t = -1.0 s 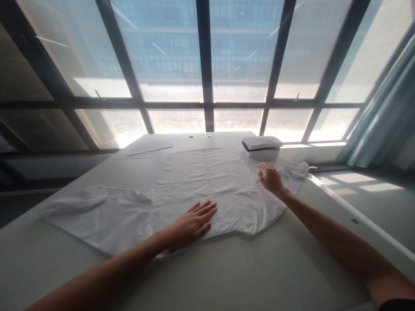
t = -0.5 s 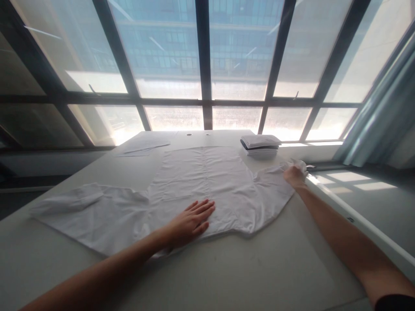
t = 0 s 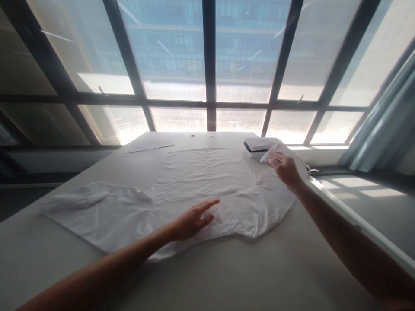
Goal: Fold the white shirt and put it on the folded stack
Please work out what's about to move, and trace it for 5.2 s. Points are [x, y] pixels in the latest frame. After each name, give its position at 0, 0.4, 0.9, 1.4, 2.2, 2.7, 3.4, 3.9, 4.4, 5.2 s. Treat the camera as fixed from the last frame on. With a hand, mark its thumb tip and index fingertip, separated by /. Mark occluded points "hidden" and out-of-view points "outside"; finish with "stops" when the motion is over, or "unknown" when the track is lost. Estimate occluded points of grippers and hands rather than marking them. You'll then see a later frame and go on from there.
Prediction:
left hand: [215, 216]/[221, 201] [196, 186]/[203, 185] [206, 194]/[212, 194] [188, 156]/[184, 156] [168, 161]/[167, 156] [171, 166]/[168, 162] [169, 165]/[165, 159] [208, 183]/[210, 176] [207, 182]/[209, 175] [187, 172]/[184, 170]
right hand: [269, 160]/[268, 153] [209, 206]/[211, 182] [228, 194]/[222, 194] [269, 171]/[265, 170] [248, 175]/[246, 175] [252, 176]/[249, 175] [252, 177]/[248, 174] [239, 185]/[238, 178] [252, 178]/[250, 171] [271, 190]/[263, 186]

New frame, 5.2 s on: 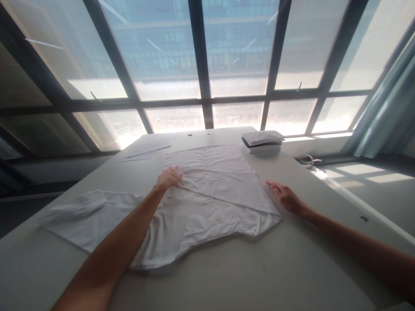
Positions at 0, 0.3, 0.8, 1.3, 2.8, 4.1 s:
left hand: [185, 173]/[182, 171] [170, 174]/[165, 172] [174, 164]/[168, 167] unknown
right hand: [271, 186]/[262, 182] [261, 179]/[254, 175] [248, 172]/[245, 172] [248, 176]/[246, 170] [253, 176]/[255, 169] [241, 167]/[244, 161]

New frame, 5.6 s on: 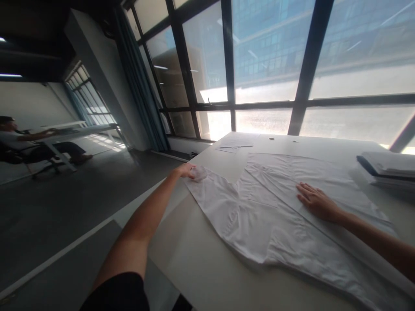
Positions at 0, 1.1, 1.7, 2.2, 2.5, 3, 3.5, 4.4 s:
white shirt: [295, 200] [308, 209] [294, 204] [297, 203] [296, 203] [292, 203] [289, 202] [292, 205]
left hand: [195, 179]/[196, 173] [295, 184]/[316, 173] [252, 182]/[259, 178] [246, 176]/[247, 176] [245, 181]/[246, 178] [244, 182]/[245, 178] [241, 181]/[244, 180] [239, 240]/[253, 221]
right hand: [299, 195]/[295, 187] [300, 169]/[298, 168] [329, 162]/[326, 164] [341, 156]/[342, 160] [336, 162]/[334, 165] [331, 176]/[333, 175] [306, 174]/[305, 168] [305, 177]/[307, 174]

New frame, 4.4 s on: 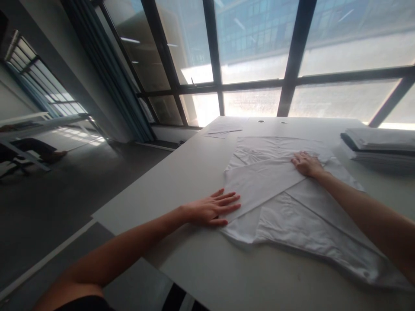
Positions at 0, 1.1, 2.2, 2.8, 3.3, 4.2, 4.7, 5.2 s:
left hand: [229, 225]/[242, 205] [220, 215]/[226, 216] [248, 216]/[260, 202] [232, 170]/[232, 165] [242, 178]/[244, 169] [242, 181]/[240, 170] [244, 182]/[245, 171] [247, 184]/[247, 173]
right hand: [293, 158]/[294, 154] [305, 152]/[302, 150] [285, 162]/[285, 155] [293, 161]/[293, 155] [293, 161]/[293, 155] [298, 158]/[298, 151] [303, 156]/[304, 150] [345, 163]/[342, 161]

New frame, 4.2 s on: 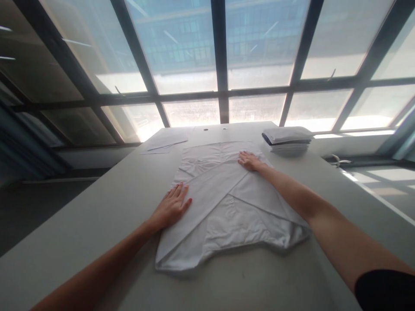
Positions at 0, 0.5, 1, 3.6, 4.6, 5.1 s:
white shirt: [226, 188] [226, 189] [227, 189] [218, 192] [222, 184] [218, 185]
right hand: [238, 160]/[237, 154] [241, 158]/[241, 153] [267, 158]/[266, 156] [235, 200]/[230, 187] [233, 243]/[217, 216] [236, 257]/[215, 222]

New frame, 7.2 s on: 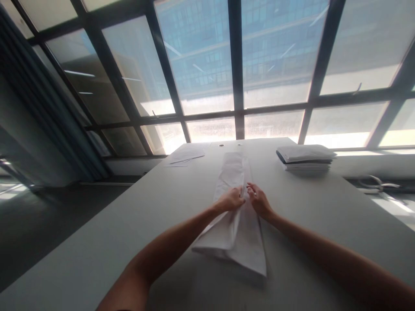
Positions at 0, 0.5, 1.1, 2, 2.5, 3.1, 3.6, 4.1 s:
white shirt: [235, 197] [235, 198] [233, 201] [232, 201] [243, 203] [264, 213] [259, 210] [260, 198]
left hand: [243, 200]/[246, 194] [233, 218]/[241, 214] [215, 272]/[229, 237] [215, 240]/[227, 236] [265, 234]/[263, 215] [221, 175]/[219, 169] [205, 173]/[200, 177] [195, 196]/[187, 201]
right hand: [248, 188]/[244, 184] [248, 197]/[241, 192] [240, 223]/[227, 214] [243, 230]/[232, 226] [288, 241]/[282, 248] [307, 219]/[310, 227] [301, 229]/[304, 235] unknown

